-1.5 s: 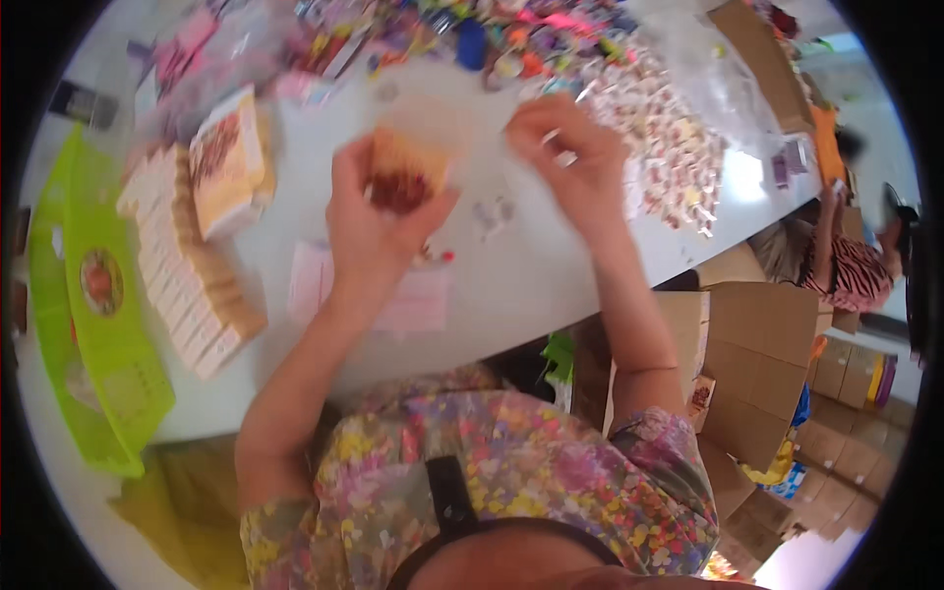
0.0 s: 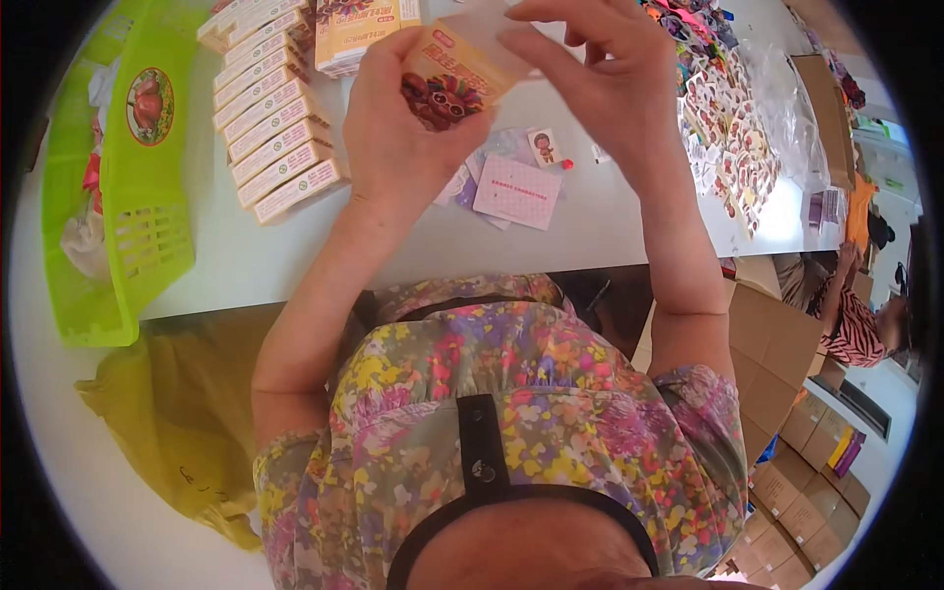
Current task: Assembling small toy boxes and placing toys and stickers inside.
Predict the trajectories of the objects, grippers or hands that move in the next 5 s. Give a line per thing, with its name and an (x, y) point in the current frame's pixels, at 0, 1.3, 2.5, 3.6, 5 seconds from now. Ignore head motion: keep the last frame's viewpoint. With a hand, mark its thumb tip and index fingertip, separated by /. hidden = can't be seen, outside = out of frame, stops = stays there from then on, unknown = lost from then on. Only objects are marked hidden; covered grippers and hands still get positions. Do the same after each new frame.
yellow printed toy box: (450, 81) (490, 138) (483, 103) (493, 106) (405, 205)
left hand: (480, 110)/(418, 41) (508, 162)/(466, 92) (511, 130)/(459, 70) (529, 135)/(455, 66) (433, 236)/(344, 168)
right hand: (521, 45)/(533, 17) (553, 5)/outside outside (541, 118)/(567, 69) (521, 170)/(521, 141)

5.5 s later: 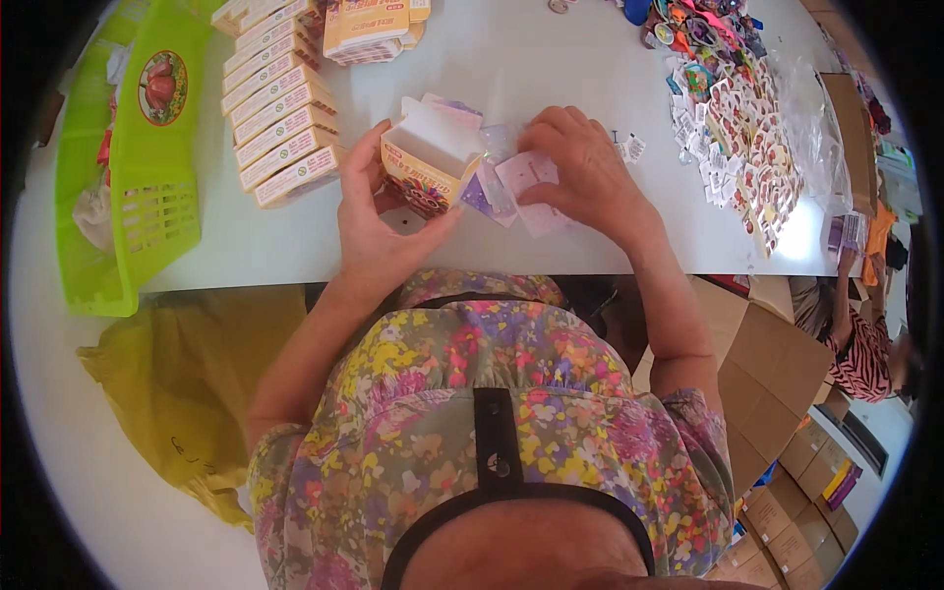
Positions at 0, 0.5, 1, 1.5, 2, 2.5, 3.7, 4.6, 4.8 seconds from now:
yellow printed toy box: (428, 167) (447, 159) (465, 183) (460, 172) (456, 166) (448, 197) (472, 202) (476, 199) (478, 197)
pink card with red lettering: (534, 192) (561, 136) (544, 140) (528, 139) (513, 157) (530, 186) (597, 163) (518, 198) (512, 190)
left hand: (457, 208)/(384, 124) (472, 190)/(422, 116) (457, 207)/(465, 133) (458, 199)/(449, 118) (457, 198)/(439, 118) (454, 235)/(451, 150) (462, 232)/(479, 144) (458, 219)/(486, 148) (455, 220)/(486, 152)
right hand: (539, 193)/(530, 152) (615, 146)/(623, 141) (562, 103)/(574, 103) (577, 119)/(586, 120) (571, 175)/(584, 177) (579, 183)/(589, 190) (659, 163)/(672, 165) (548, 212)/(552, 211) (541, 203)/(545, 201)

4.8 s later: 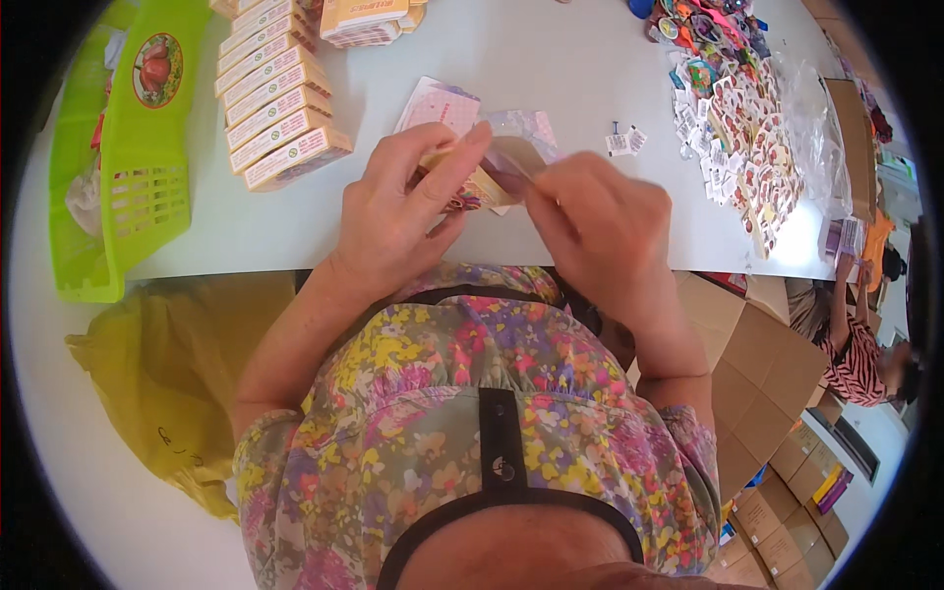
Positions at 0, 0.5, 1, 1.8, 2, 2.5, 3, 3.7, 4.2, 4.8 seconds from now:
yellow printed toy box: (475, 183) (475, 169) (486, 159) (506, 236) (505, 242) (488, 247) (320, 203) (298, 177) stops
yellow printed toy box: (367, 12) (367, 12) (367, 12) (367, 12) (367, 12) (367, 12) (367, 12) outside outside (469, 139)
pink card with red lettering: (510, 174) (494, 152) hidden hidden hidden hidden hidden hidden hidden hidden
left hand: (450, 206)/(485, 134) (467, 191)/(475, 106) (503, 195)/(441, 105) (506, 228)/(482, 204) (498, 227)/(480, 204) (473, 250)/(469, 231) (311, 242)/(277, 235) (339, 236)/(330, 227) (383, 172)/(375, 164) (523, 202)/(508, 103)
right hand: (541, 189)/(545, 187) (523, 169)/(518, 154) (525, 157)/(562, 107) (557, 188)/(542, 170) (549, 205)/(537, 188) (528, 242)/(516, 217) (356, 212)/(326, 186) outside/(451, 1) outside (541, 120)/(537, 91)

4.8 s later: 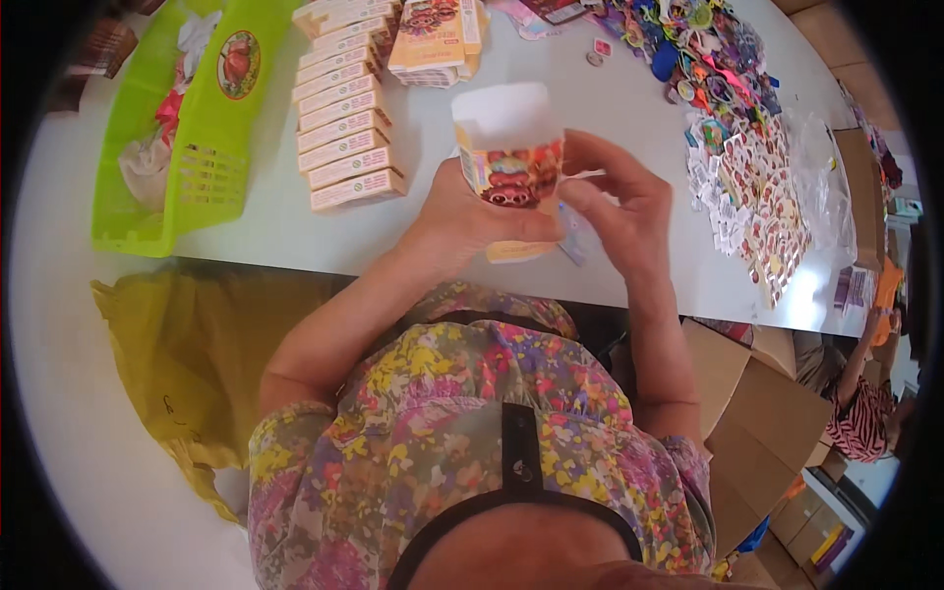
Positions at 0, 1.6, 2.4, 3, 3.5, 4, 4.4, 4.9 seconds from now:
yellow printed toy box: (512, 177) (526, 287) (545, 230) (504, 202) (510, 208) (515, 219) (521, 199) (525, 175)
purple holographic card: hidden hidden hidden (578, 224) (573, 215) (559, 205) (545, 181) (537, 164)
left hand: (550, 234)/(544, 153) (502, 231)/(503, 218) (510, 257)/(511, 179) (524, 233)/(496, 150) (496, 230)/(522, 169) (515, 252)/(532, 173) (523, 234)/(523, 148) (543, 211)/(516, 134)
right hand: (570, 169)/(568, 145) (542, 254)/(543, 243) (590, 234)/(583, 220) (583, 237)/(602, 213) (595, 207)/(592, 192) (550, 212)/(584, 146) (554, 174)/(557, 107) (595, 68)/(600, 56)

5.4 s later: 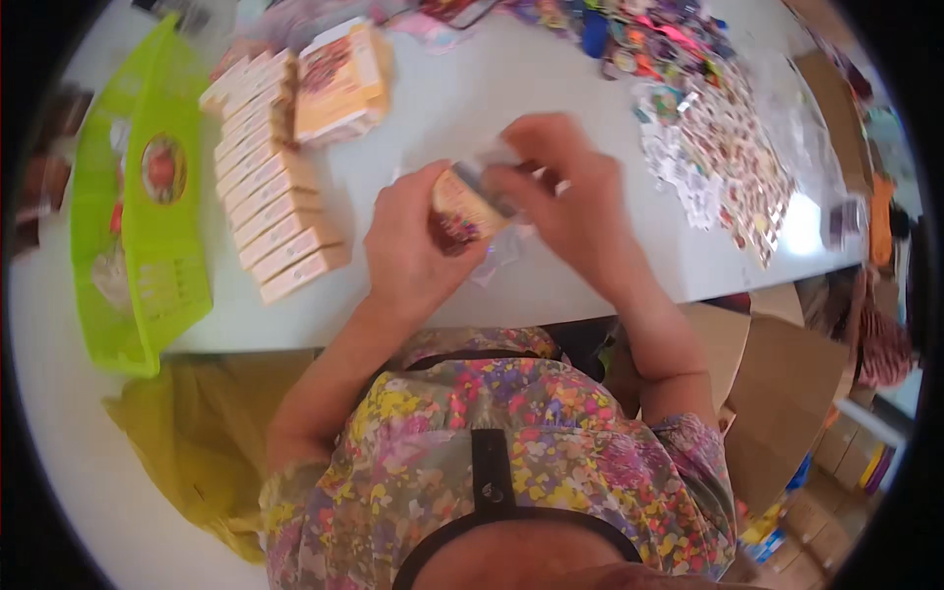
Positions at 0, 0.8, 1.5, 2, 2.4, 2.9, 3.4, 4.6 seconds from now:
yellow printed toy box: (468, 209) (472, 216) (550, 196) (537, 206) (540, 215) (522, 209) (505, 192) (467, 208)
white paper sticker: hidden (651, 143) (641, 164) hidden hidden hidden hidden hidden
left hand: (476, 235)/(433, 167) (506, 237)/(450, 166) (554, 231)/(531, 153) (567, 239)/(532, 156) (562, 247)/(533, 165) (545, 241)/(512, 162) (530, 220)/(478, 145) (505, 241)/(434, 165)
right hand: (496, 167)/(495, 146) (643, 147)/(654, 139) (660, 157)/(656, 143) (637, 187)/(635, 174) (739, 195)/(742, 197) (757, 198)/(760, 194) (541, 106)/(537, 90) (506, 205)/(495, 173)

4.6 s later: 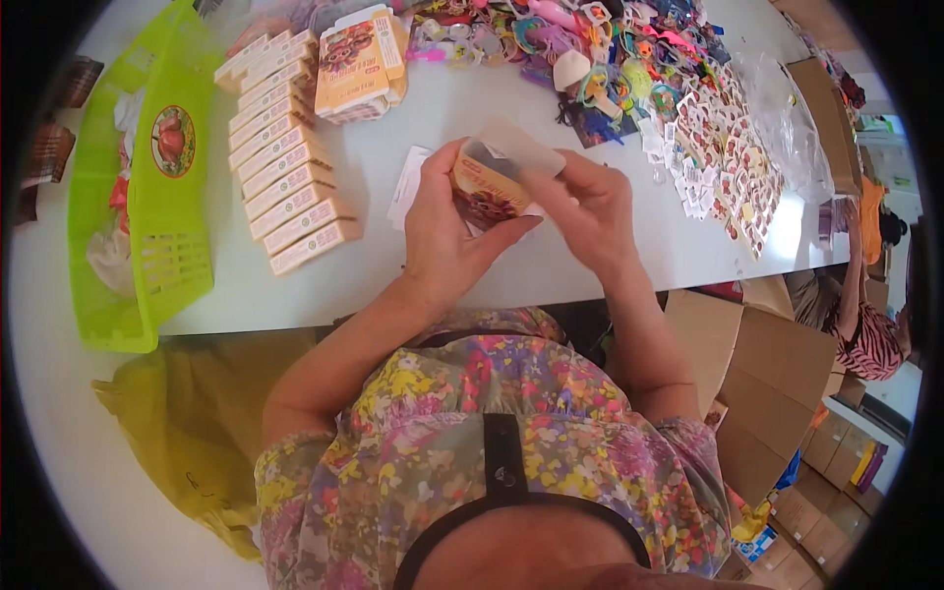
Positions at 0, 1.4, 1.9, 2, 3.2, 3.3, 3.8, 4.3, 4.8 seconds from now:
yellow printed toy box: (491, 186) (487, 289) (474, 229) (478, 225) (462, 219) (464, 220) (471, 230) (469, 226) (521, 210)
white plastic toy: (569, 69) (569, 69) (569, 69) (569, 69) (670, 110) (651, 135) (611, 185) (615, 115) (601, 155)
black cord loop: (562, 112) (562, 112) (562, 112) (562, 112) (562, 112) (562, 112) (562, 112) (579, 113) (607, 96)
left hand: (525, 219)/(462, 144) (472, 312)/(461, 267) (500, 255)/(455, 181) (502, 252)/(460, 177) (494, 251)/(442, 169) (494, 252)/(445, 171) (499, 263)/(454, 180) (499, 257)/(455, 175) (532, 246)/(495, 169)
right hand: (531, 183)/(520, 154) (495, 277)/(495, 265) (589, 99)/(597, 90) (597, 85)/(610, 73) (666, 97)/(653, 96) (638, 130)/(636, 129) (595, 190)/(604, 168) (587, 113)/(588, 104) (622, 76)/(589, 76)

